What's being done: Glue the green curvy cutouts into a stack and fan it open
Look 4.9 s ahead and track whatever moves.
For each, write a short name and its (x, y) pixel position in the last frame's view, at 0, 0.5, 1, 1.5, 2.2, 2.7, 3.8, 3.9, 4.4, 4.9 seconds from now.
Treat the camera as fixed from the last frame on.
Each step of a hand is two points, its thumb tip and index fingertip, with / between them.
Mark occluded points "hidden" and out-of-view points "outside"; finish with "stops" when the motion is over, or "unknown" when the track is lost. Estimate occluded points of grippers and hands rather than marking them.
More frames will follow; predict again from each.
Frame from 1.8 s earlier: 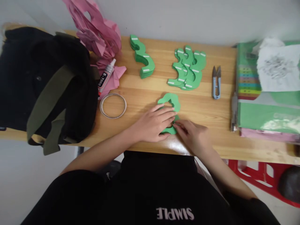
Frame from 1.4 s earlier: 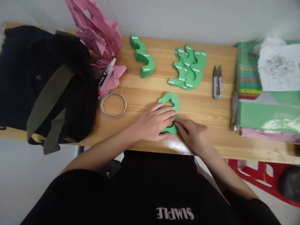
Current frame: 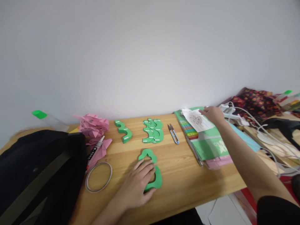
stack of green curvy cutouts: (154, 167) (154, 167) (158, 167) (160, 167) (160, 166) (157, 168) (157, 168) (156, 168) (155, 164) (155, 165)
green curvy cutout with tape strips: (151, 133) (151, 133) (151, 133) (151, 133) (151, 133) (150, 134) (140, 167) (138, 169) (142, 166) (144, 167)
left hand: (155, 189)/(158, 171) (133, 168)/(138, 162) (148, 172)/(154, 166) (155, 165)/(155, 156) (156, 166)/(158, 158) (161, 190)/(159, 179) (146, 186)/(144, 179) (141, 185)/(137, 176) (150, 185)/(152, 183) (152, 185)/(152, 184)
right hand: (200, 112)/(202, 116) (189, 122)/(190, 123) (180, 159)/(179, 162) (168, 205)/(160, 180) (168, 196)/(159, 174) (147, 142)/(145, 136) (168, 174)/(166, 175) (164, 175)/(162, 175) (155, 186)/(154, 187) (155, 186)/(155, 187)

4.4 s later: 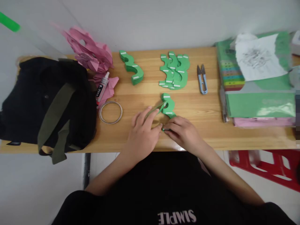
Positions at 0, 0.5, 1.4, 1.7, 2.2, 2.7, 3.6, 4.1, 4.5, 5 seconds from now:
stack of green curvy cutouts: (169, 111) (169, 113) (169, 113) (169, 113) (189, 100) (180, 101) (172, 105) (171, 107) (172, 106) (171, 111)
green curvy cutout with tape strips: (153, 112) (155, 113) (152, 113) (153, 113) (142, 106) (140, 115) (144, 114) stops
left hand: (160, 129)/(161, 127) (162, 129)/(162, 128) (161, 129)/(161, 126) (161, 129)/(161, 127) (146, 120)/(146, 112) (133, 116)/(139, 108) (171, 126)/(171, 123) (170, 125)/(170, 123) (170, 126)/(170, 123) (164, 131)/(168, 128)
right hand: (165, 130)/(163, 130) (164, 130)/(164, 131) (165, 128)/(165, 130) (167, 129)/(165, 131) (218, 100)/(216, 102) (192, 111)/(190, 99) (181, 121)/(180, 123) (177, 123)/(181, 123) (182, 120)/(183, 123) (279, 52)/(269, 49)

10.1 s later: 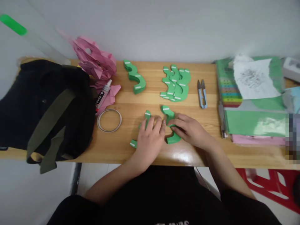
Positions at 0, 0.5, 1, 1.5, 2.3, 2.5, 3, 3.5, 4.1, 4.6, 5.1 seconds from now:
stack of green curvy cutouts: (171, 122) (171, 124) (171, 124) (171, 124) (171, 126) (171, 126) (171, 126) (171, 126) (170, 127) (171, 128) (171, 129)
left hand: (161, 131)/(164, 124) (161, 130)/(164, 123) (161, 131)/(164, 124) (161, 131)/(164, 123) (162, 130)/(165, 123) (162, 129)/(164, 124) (166, 130)/(167, 127) (167, 129)/(166, 126) (161, 125)/(167, 122) (163, 123)/(166, 121) (161, 123)/(167, 121)
right hand: (173, 128)/(168, 129) (173, 129)/(167, 128) (171, 129)/(167, 129) (170, 128)/(169, 127) (176, 127)/(178, 128) (214, 102)/(217, 105) (277, 73)/(278, 72) (261, 69)/(261, 76) (170, 118)/(165, 115) stops

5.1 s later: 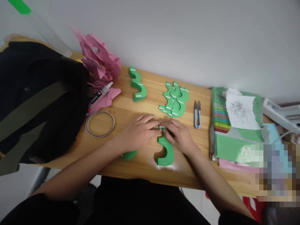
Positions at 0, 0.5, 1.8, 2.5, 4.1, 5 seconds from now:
green curvy cutout with tape strips: (131, 153) (131, 153) (131, 153) (131, 153) (136, 140) (172, 150)
left hand: (155, 135)/(162, 133) (154, 135)/(161, 133) (153, 135)/(160, 133) (154, 136)/(161, 133) (120, 157)/(124, 149) (168, 175)/(166, 165)
right hand: (163, 130)/(159, 126) (163, 129)/(160, 128) (163, 128)/(161, 129) (161, 126)/(162, 127) (264, 108)/(261, 108) (176, 161)/(173, 155)

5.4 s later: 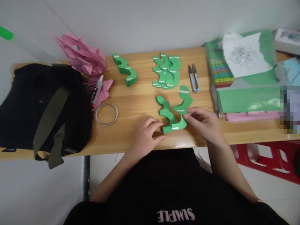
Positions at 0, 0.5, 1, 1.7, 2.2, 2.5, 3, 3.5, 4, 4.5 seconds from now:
green curvy cutout with tape strips: (182, 110) (171, 116) (170, 116) (165, 114) (167, 114) stops
left hand: (166, 134)/(164, 125) (168, 134)/(165, 127) (167, 132)/(164, 128) (166, 130)/(164, 129) (167, 130)/(164, 129) (166, 131)/(164, 129) (165, 130)/(164, 130) (165, 132)/(162, 131) (164, 128)/(162, 128) (167, 126)/(165, 121)
right hand: (183, 116)/(184, 114) (173, 120)/(173, 119) (171, 119)/(172, 119) (166, 120)/(166, 119) (169, 114)/(171, 116) (168, 114)/(170, 116) (169, 114)/(169, 116) (169, 114)/(170, 117) (167, 113)/(169, 114) (161, 100)/(162, 104)

